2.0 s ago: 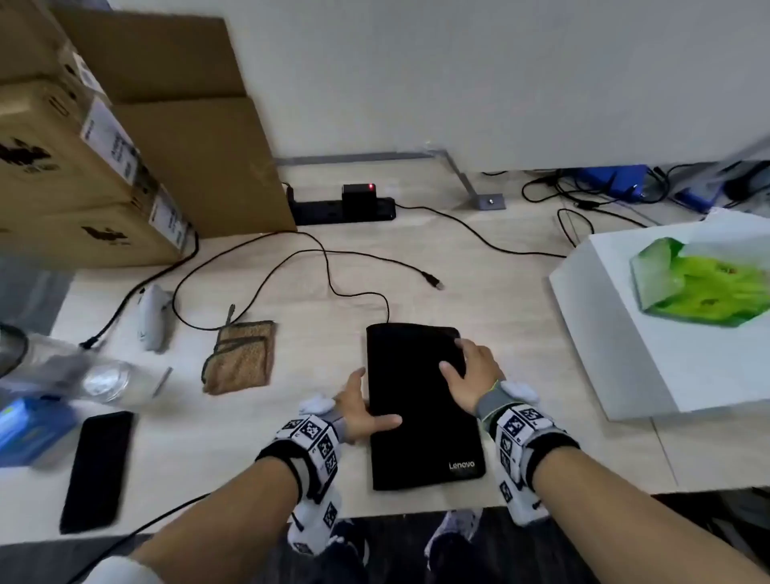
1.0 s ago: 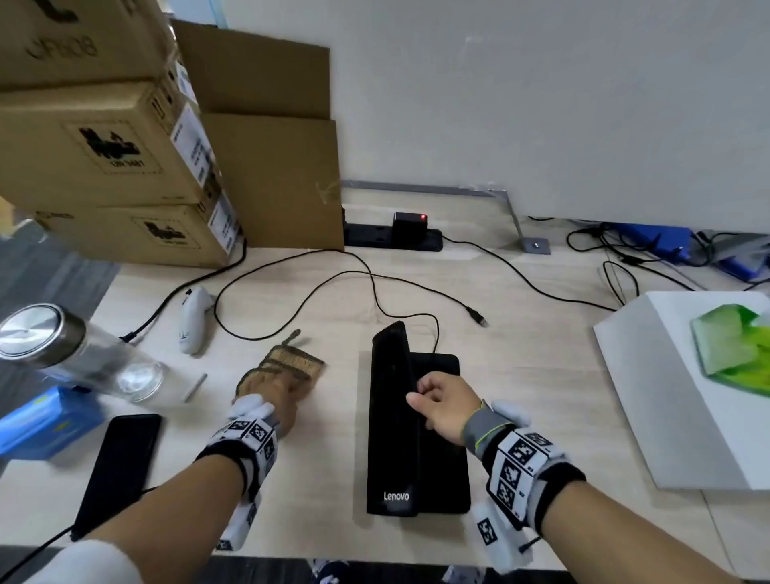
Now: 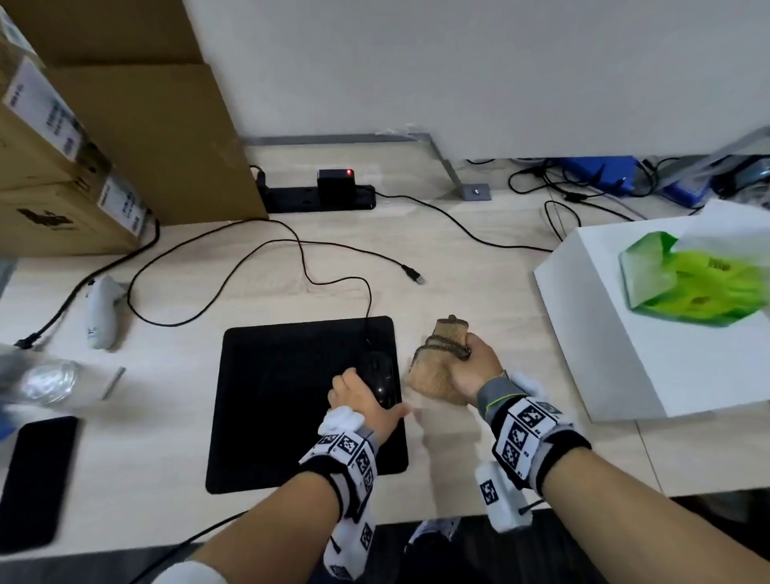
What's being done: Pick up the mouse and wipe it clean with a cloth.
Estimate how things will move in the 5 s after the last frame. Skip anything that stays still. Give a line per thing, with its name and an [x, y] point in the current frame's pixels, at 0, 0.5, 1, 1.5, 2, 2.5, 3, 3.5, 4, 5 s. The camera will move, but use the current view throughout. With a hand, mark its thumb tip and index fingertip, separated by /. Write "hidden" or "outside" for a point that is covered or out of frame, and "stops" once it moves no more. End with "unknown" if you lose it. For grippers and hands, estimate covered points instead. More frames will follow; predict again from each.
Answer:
black wired mouse: [379, 377] [392, 347] [375, 328] [341, 319] [337, 297] [350, 278] [351, 278] [339, 274] [326, 266] [335, 279]
brown cloth: [438, 361] [415, 301] [392, 291] [342, 292] [348, 269] [417, 254] [400, 254] [364, 257] [360, 239] [383, 254]
left hand: [411, 405]/[355, 374] [402, 374]/[387, 326] [397, 352]/[380, 310] [369, 308]/[358, 306] [373, 319]/[362, 272] [351, 303]/[348, 261] [351, 296]/[346, 267] [348, 292]/[352, 256] [343, 276]/[340, 227] [337, 293]/[340, 248]
right hand: [444, 353]/[442, 340] [410, 312]/[407, 311] [395, 299]/[392, 299] [350, 308]/[356, 289] [354, 280]/[358, 263] [423, 231]/[416, 243] [412, 236]/[408, 236] [378, 240]/[381, 250] [374, 232]/[369, 227] [387, 240]/[392, 233]

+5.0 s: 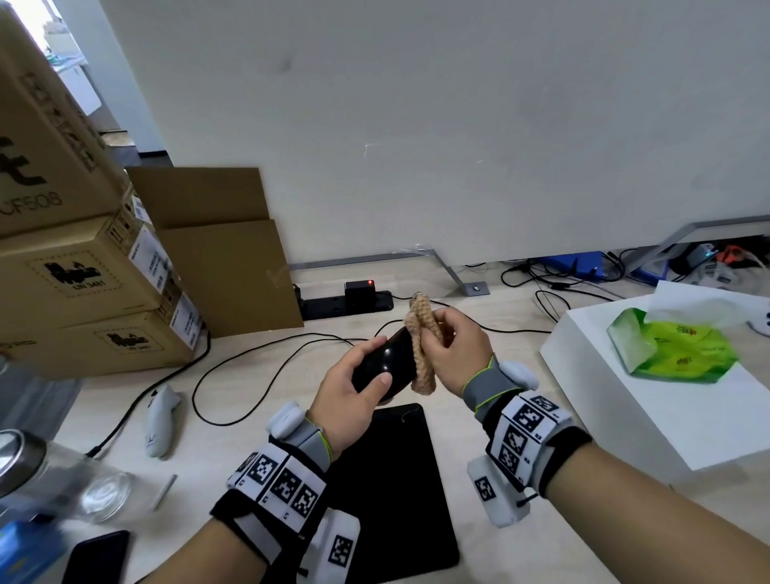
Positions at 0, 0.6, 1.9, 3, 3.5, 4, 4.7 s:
black wired mouse: [386, 365] [386, 360] [387, 374] [377, 392] [377, 386] [378, 372] [366, 374]
brown cloth: [422, 342] [441, 328] [419, 341] [391, 344] [394, 340] [409, 331] [388, 351]
left hand: [386, 377]/[385, 341] [380, 369]/[377, 340] [374, 367]/[392, 365] [335, 336]/[402, 353] [333, 328]/[401, 347] [393, 390]/[359, 327] [378, 371]/[347, 309]
right hand: [420, 332]/[423, 327] [446, 318]/[443, 316] [416, 335]/[412, 330] [387, 351]/[389, 340] [389, 350]/[391, 337] [412, 322]/[412, 312] [379, 351]/[379, 344]

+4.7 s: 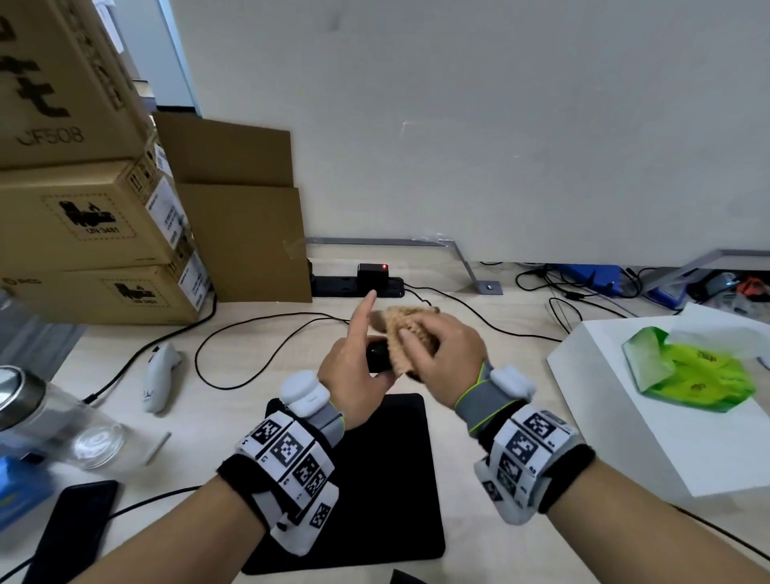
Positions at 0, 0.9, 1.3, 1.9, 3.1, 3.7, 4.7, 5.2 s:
black wired mouse: [380, 356] [398, 354] [399, 348] [383, 349] [384, 359] [384, 347] [384, 342] [385, 340]
brown cloth: [407, 336] [416, 312] [423, 307] [412, 325] [392, 341] [406, 323] [387, 339] [436, 318]
left hand: [392, 355]/[370, 289] [357, 303]/[415, 318] [394, 327]/[402, 320] [398, 363]/[368, 280] [384, 323]/[402, 320] [403, 349]/[399, 320] [395, 356]/[380, 289] [373, 333]/[385, 319]
right hand: [398, 335]/[398, 328] [418, 304]/[421, 310] [428, 300]/[426, 304] [405, 320]/[406, 312] [388, 357]/[392, 332] [410, 329]/[409, 306] [386, 342]/[386, 325] [449, 309]/[445, 305]

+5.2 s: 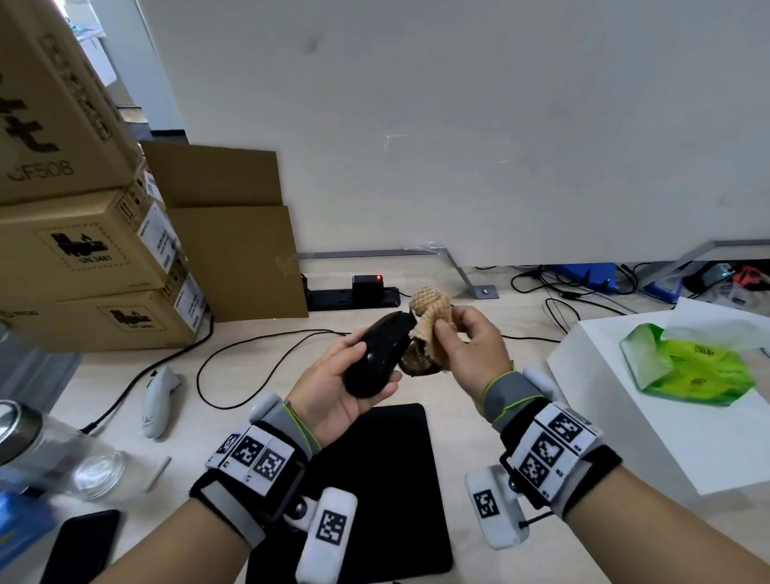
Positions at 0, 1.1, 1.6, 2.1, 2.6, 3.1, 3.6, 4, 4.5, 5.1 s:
black wired mouse: [378, 354] [385, 371] [368, 357] [381, 371] [369, 358] [375, 372] [385, 370] [388, 365] [405, 370] [391, 355]
brown cloth: [428, 329] [410, 326] [379, 347] [411, 333] [396, 325] [396, 345] [418, 333] [420, 324] [429, 316] [442, 333]
left hand: [366, 347]/[377, 333] [368, 341]/[398, 359] [359, 333]/[389, 342] [365, 344]/[398, 366] [358, 338]/[392, 356] [370, 342]/[395, 359] [369, 346]/[393, 366] [375, 340]/[400, 355] [386, 342]/[416, 363] [374, 328]/[407, 357]
right hand: [441, 319]/[437, 315] [409, 332]/[409, 325] [395, 368]/[385, 346] [408, 344]/[406, 326] [415, 363]/[397, 320] [400, 368]/[394, 339] [409, 347]/[408, 340] [410, 331]/[410, 326] [424, 315]/[429, 321] [450, 308]/[447, 311]

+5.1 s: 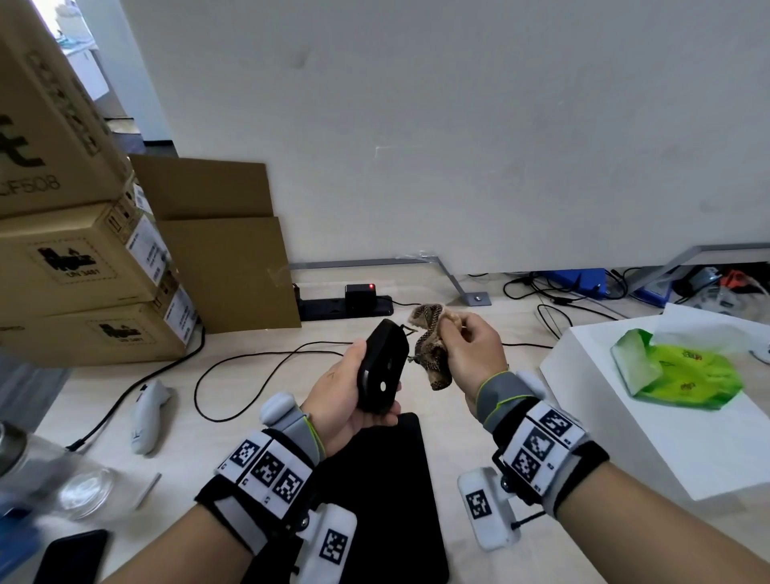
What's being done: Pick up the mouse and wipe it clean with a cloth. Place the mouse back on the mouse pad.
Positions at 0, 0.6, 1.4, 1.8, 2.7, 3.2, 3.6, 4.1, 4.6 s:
black wired mouse: [381, 366] [367, 370] [375, 383] [386, 396] [373, 361] [391, 402] [387, 418] [348, 477] [342, 486]
brown cloth: [432, 343] [430, 331] [416, 332] [405, 354] [437, 357] [432, 379] [438, 350] [439, 315] [413, 362]
left hand: [364, 340]/[398, 368] [361, 341]/[383, 367] [359, 339]/[400, 367] [376, 341]/[414, 374] [384, 378]/[374, 361] [400, 408]/[398, 390] [388, 426]/[385, 415] [358, 491]/[348, 469] [402, 402]/[399, 381]
right hand: [440, 318]/[437, 321] [430, 313]/[429, 295] [412, 325]/[409, 303] [397, 337]/[390, 326] [443, 333]/[434, 344] [415, 334]/[415, 351] [414, 311]/[431, 326] [410, 279]/[430, 294] [390, 321]/[406, 340]

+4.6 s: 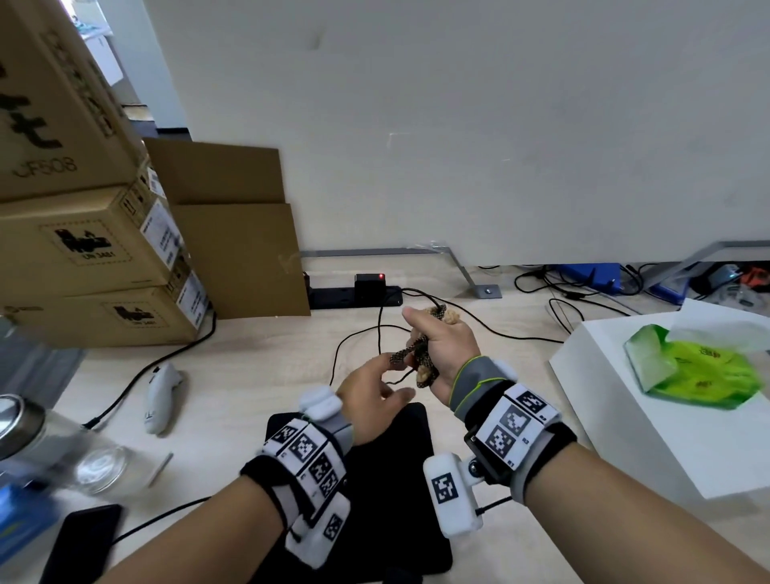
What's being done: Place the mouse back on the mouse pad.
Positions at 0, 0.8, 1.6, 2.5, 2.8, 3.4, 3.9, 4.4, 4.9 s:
black wired mouse: [351, 471] [342, 484] stops
brown cloth: [423, 350] [440, 327] [423, 326] [418, 341] [425, 328] [426, 330] [420, 343] [428, 350] [425, 405]
left hand: [412, 390]/[409, 370] [378, 402]/[379, 384] [385, 415]/[385, 403] [422, 383]/[417, 404] [355, 461]/[344, 464] [404, 425]/[400, 435] [409, 398]/[413, 410] [408, 401]/[416, 413] [334, 528]/[313, 476]
right hand: [402, 309]/[417, 328] [423, 284]/[440, 299] [402, 286]/[418, 301] [390, 300]/[408, 319] [401, 290]/[418, 305] [402, 292]/[418, 306] [402, 292]/[416, 310] [412, 306]/[428, 324] [404, 381]/[417, 395]

